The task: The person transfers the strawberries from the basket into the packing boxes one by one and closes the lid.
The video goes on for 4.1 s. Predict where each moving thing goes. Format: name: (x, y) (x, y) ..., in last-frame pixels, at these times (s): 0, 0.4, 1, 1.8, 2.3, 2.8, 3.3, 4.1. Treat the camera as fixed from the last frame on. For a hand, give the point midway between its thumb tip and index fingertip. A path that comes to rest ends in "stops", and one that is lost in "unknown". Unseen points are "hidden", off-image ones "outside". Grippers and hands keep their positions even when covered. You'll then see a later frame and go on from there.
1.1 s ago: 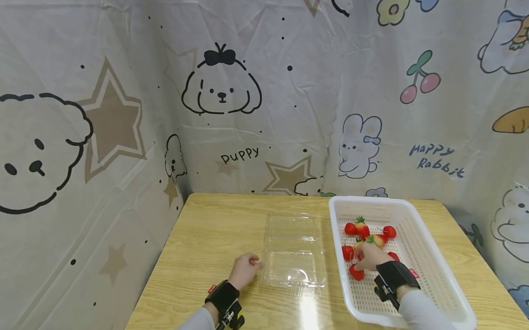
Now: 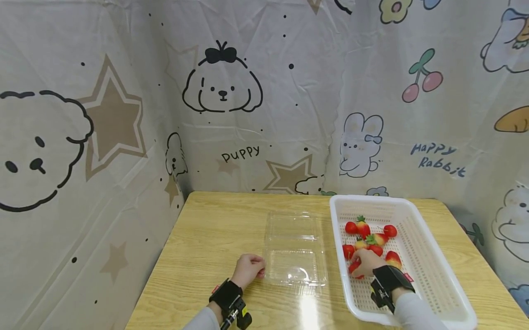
round red fruit: (355, 269) (363, 255) (341, 218) (289, 238) (284, 252) (284, 258) (285, 256) (290, 257)
right hand: (343, 266) (350, 254) (328, 218) (279, 237) (276, 252) (276, 256) (276, 255) (301, 210)

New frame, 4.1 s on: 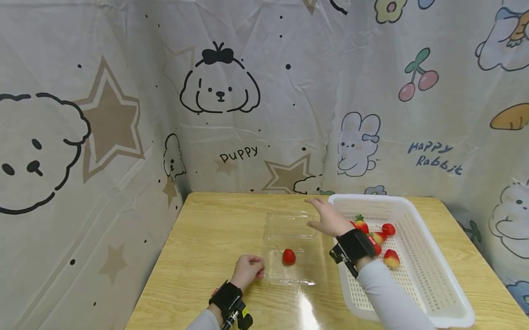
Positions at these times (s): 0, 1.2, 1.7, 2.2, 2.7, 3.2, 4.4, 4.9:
round red fruit: (347, 251) (347, 251) (347, 251) (347, 250) (344, 219) (306, 224) (283, 266) (283, 268)
right hand: (299, 210) (335, 239) unknown

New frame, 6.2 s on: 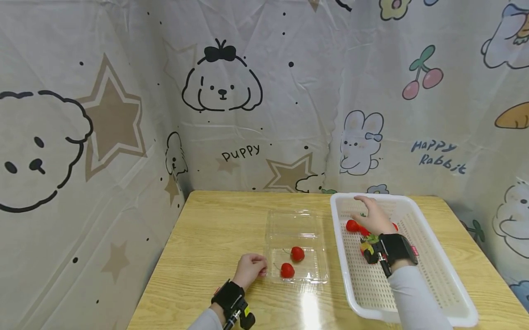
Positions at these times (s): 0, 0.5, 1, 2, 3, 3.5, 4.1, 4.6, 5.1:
red and yellow strawberry: (366, 251) (366, 251) (365, 251) (355, 217) (294, 238) (288, 249) (287, 256) (287, 257) (290, 261)
right hand: (344, 205) (358, 237) (354, 246) (343, 214) (286, 236) (279, 247) (279, 253) (279, 251) (297, 209)

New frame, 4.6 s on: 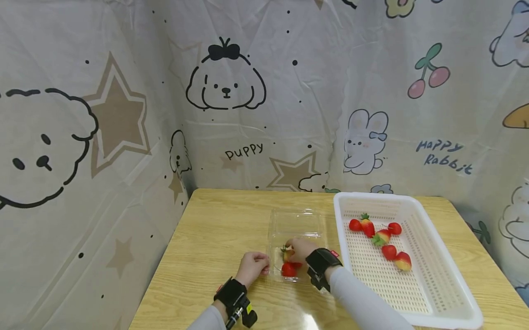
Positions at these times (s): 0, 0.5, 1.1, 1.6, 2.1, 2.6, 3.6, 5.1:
round red fruit: (389, 251) (389, 251) (389, 251) (389, 251) (387, 252) (383, 252) (383, 224) (306, 259)
right hand: (281, 249) (300, 208) (369, 201) (377, 236) (381, 249) (375, 252) (371, 224) (304, 258)

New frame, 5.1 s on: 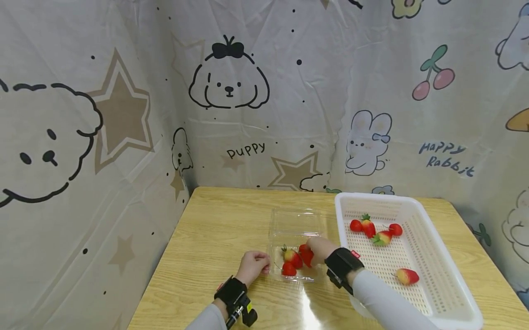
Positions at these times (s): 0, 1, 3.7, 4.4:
round red fruit: (308, 258) (309, 265) (312, 269) (312, 269)
red and yellow strawberry: (407, 277) (407, 277) (406, 275) (394, 227)
right hand: (305, 257) (305, 262) (389, 270) (377, 228)

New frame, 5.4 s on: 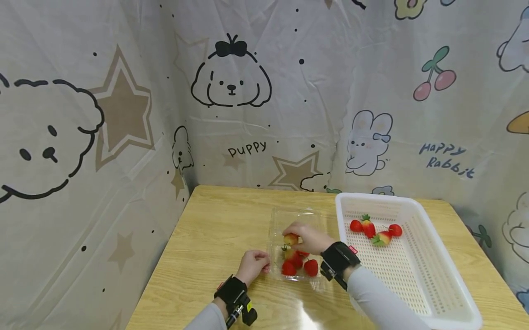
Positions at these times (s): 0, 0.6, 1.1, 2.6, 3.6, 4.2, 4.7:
red and yellow strawberry: (292, 239) (281, 252) (281, 257) stops
red and yellow strawberry: (383, 238) (383, 238) (383, 238) (383, 238) (383, 239) (386, 239) (374, 212)
right hand: (281, 238) (272, 251) (274, 255) (364, 206) (370, 238) (374, 238) (359, 208)

